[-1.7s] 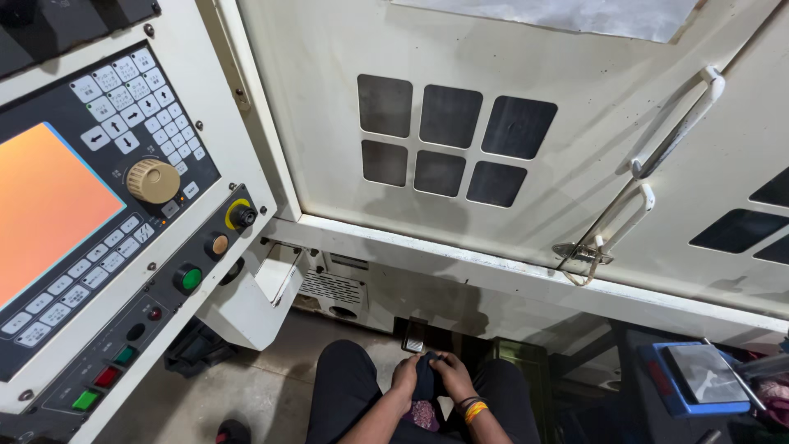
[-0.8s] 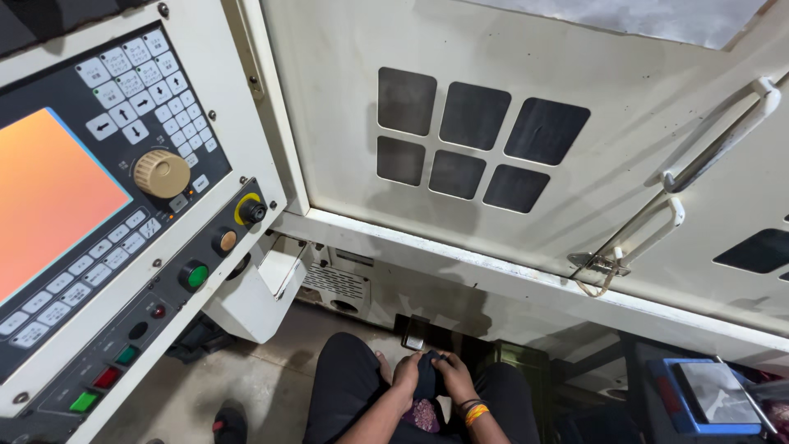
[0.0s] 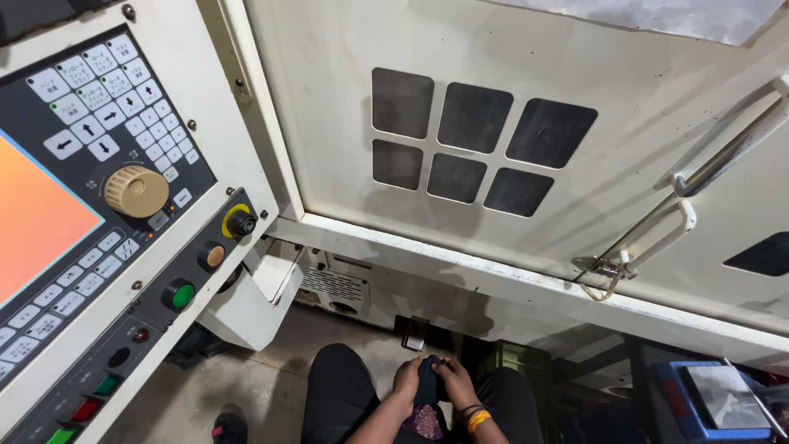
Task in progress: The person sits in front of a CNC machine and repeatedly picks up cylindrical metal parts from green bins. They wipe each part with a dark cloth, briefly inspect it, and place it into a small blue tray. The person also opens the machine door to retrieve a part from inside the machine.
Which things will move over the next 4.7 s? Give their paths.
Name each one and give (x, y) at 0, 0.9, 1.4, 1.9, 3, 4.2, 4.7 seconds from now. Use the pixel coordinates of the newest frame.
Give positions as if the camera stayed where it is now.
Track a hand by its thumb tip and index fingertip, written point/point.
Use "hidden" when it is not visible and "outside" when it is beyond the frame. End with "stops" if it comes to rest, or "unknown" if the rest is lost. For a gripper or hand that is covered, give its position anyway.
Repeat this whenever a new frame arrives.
dark cloth: (427, 380) (426, 378) (426, 378) (427, 379) (440, 385) (602, 225) (516, 202)
sliding machine door with six windows: (466, 148) (466, 148) (466, 148) (466, 148) (466, 148) (457, 213) (397, 170)
cylindrical metal pin: hidden hidden hidden hidden hidden outside (626, 376)
left hand: (418, 355)/(428, 360) (417, 356)/(424, 360) (417, 355)/(428, 359) (418, 355)/(427, 360) (459, 391)/(449, 362) (612, 254)/(609, 215) (528, 221)/(516, 184)
right hand: (434, 361)/(431, 358) (434, 362)/(431, 357) (435, 363)/(431, 358) (435, 361)/(431, 357) (454, 342)/(445, 345) outside outside

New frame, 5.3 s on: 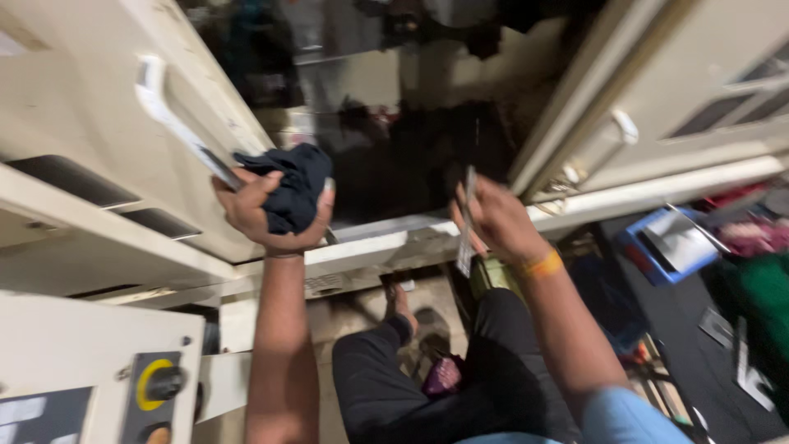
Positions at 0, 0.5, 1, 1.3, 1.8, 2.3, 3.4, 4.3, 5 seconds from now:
dark cloth: (291, 185) (237, 189) (219, 190) (218, 190) (208, 194) (193, 193) (439, 167) (628, 174) (665, 173)
sliding machine door with six windows: (99, 185) (94, 162) (87, 162) (99, 161) (98, 159) (79, 148) (175, 201) (341, 168) (412, 158)
cylindrical metal pin: (467, 220) (394, 121) (340, 48) (332, 49) (294, 54) (294, 54) hidden hidden hidden
cylindrical metal pin: hidden (303, 56) (309, 51) (313, 48) (327, 96) (343, 152) outside (689, 244) (711, 246)
left hand: (326, 184)/(275, 179) (265, 185)/(213, 188) (250, 183)/(197, 189) (251, 189)/(197, 191) (235, 183)/(182, 187) (229, 181)/(171, 187) (469, 184)/(437, 155) (645, 203)/(639, 160) (681, 200)/(678, 160)
right hand: (476, 203)/(469, 207) (322, 47)/(319, 59) (392, 25)/(352, 35) (354, 22)/(328, 26) (329, 54)/(337, 45) (336, 173)/(338, 158) outside (672, 240)/(675, 243) (697, 244)/(703, 246)

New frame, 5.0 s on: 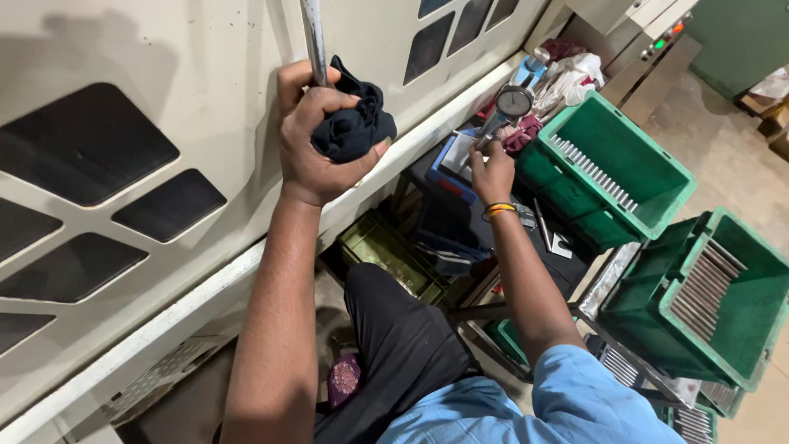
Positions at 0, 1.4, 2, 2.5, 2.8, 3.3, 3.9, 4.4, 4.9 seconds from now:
dark cloth: (354, 121) (362, 131) (360, 133) (360, 136) (362, 131) (350, 129) (371, 227) (444, 317) (442, 335)
cylindrical metal pin: (481, 146) (481, 147) (479, 146) (480, 145) (482, 141) (560, 150) (553, 234) (556, 240) (565, 244)
left hand: (382, 137)/(353, 106) (382, 146)/(353, 116) (380, 148)/(349, 116) (375, 148)/(346, 119) (368, 141)/(337, 116) (348, 145)/(308, 120) (340, 238)/(335, 215) (420, 306)/(421, 289) (417, 326)/(421, 313)
right hand: (473, 149)/(479, 147) (470, 150)/(481, 148) (470, 150)/(480, 147) (470, 149)/(480, 146) (471, 149)/(481, 145) (541, 152)/(545, 152) (549, 244)/(560, 227) (544, 263)/(563, 249) (545, 263)/(569, 264)

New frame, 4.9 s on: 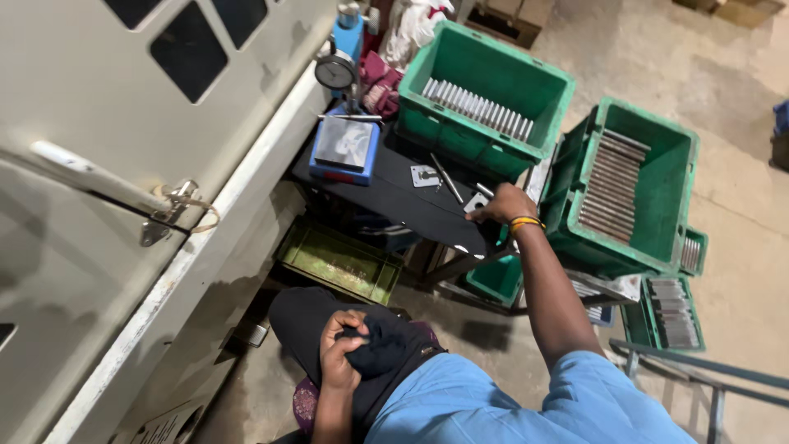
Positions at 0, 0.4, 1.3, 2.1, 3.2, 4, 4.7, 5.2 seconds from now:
dark cloth: (376, 342) (404, 345) stops
cylindrical metal pin: (485, 191) (457, 222) (352, 338) (349, 329) (429, 163) (430, 165) (385, 279) (359, 317)
bright slotted gauge plate: (476, 205) (440, 228) (361, 322) (353, 325) (410, 183) stops
dark slotted gauge plate: (425, 176) (425, 176) (425, 176) (425, 176) hidden (436, 186) (375, 303) (362, 313)
left hand: (356, 339)/(356, 324) (372, 324)/(362, 311) (352, 313)/(378, 317) (347, 318)/(374, 322) (377, 310)/(392, 307) (374, 311)/(386, 309) (365, 299)/(381, 302) (347, 305)/(372, 308)
right hand: (472, 218)/(496, 209) (436, 246)/(455, 241) (378, 335)/(368, 323) (373, 322)/(367, 319) (427, 176)/(436, 165) (435, 196)/(450, 179) (379, 299)/(391, 297) (382, 309)/(378, 305)

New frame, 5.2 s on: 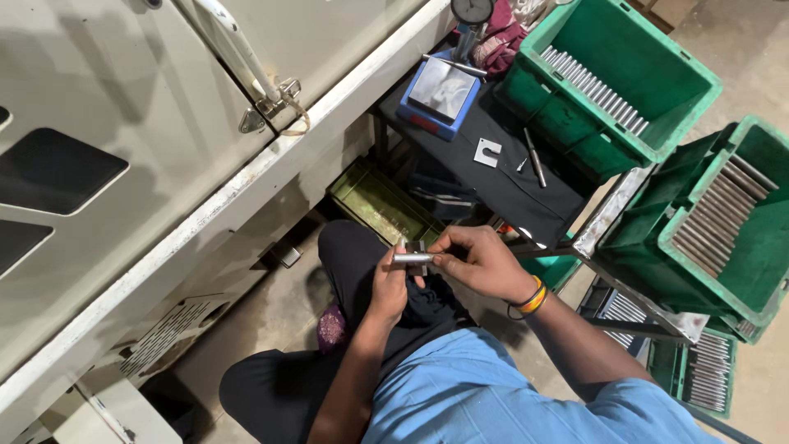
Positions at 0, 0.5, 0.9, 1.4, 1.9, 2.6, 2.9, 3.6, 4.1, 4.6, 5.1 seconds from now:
cylindrical metal pin: (413, 259) (411, 264) (411, 268) (414, 263) (415, 261) (404, 267) (403, 266) (324, 319) (295, 354) (306, 333) (307, 336)
dark slotted gauge plate: (415, 257) (417, 261) (423, 265) (421, 262) (411, 264) (411, 263) (411, 263) (343, 310) (310, 339) (314, 327) (321, 323)
left hand: (398, 246)/(420, 257) (400, 247)/(422, 261) (406, 249)/(427, 263) (404, 246)/(426, 259) (392, 246)/(415, 258) (394, 247)/(416, 262) (394, 245)/(417, 260) (338, 295)/(350, 302) (305, 327)/(320, 340) (301, 315)/(322, 324) (309, 311)/(330, 317)
right hand: (438, 258)/(435, 254) (432, 265)/(434, 263) (430, 270)/(437, 271) (430, 265)/(435, 265) (434, 261)/(432, 258) (427, 269)/(426, 261) (424, 269)/(426, 262) (342, 316)/(343, 310) (309, 345)/(321, 341) (317, 330)/(330, 327) (317, 336)/(321, 334)

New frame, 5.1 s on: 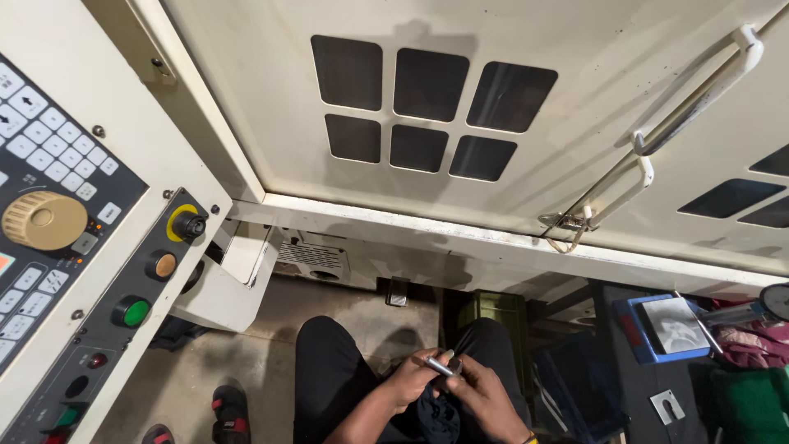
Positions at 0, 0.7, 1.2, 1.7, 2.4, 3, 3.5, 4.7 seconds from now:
cylindrical metal pin: (440, 366) (443, 377) (438, 367) (434, 365) (444, 368) (439, 370) (437, 369) (466, 368)
dark slotted gauge plate: (448, 369) (452, 374) (448, 368) (443, 367) (433, 359) (440, 374) (438, 375) (466, 373)
left hand: (448, 353)/(452, 373) (454, 371)/(450, 381) (441, 359)/(449, 371) (436, 352)/(445, 376) (423, 339)/(434, 367) (438, 355)/(446, 379) (437, 354)/(444, 378) (467, 356)/(468, 380)
right hand: (450, 375)/(445, 376) (441, 389)/(449, 400) (438, 379)/(450, 361) (445, 378)/(441, 355) (455, 379)/(451, 368) (449, 379)/(456, 382) (450, 380)/(452, 381) (481, 377)/(482, 380)

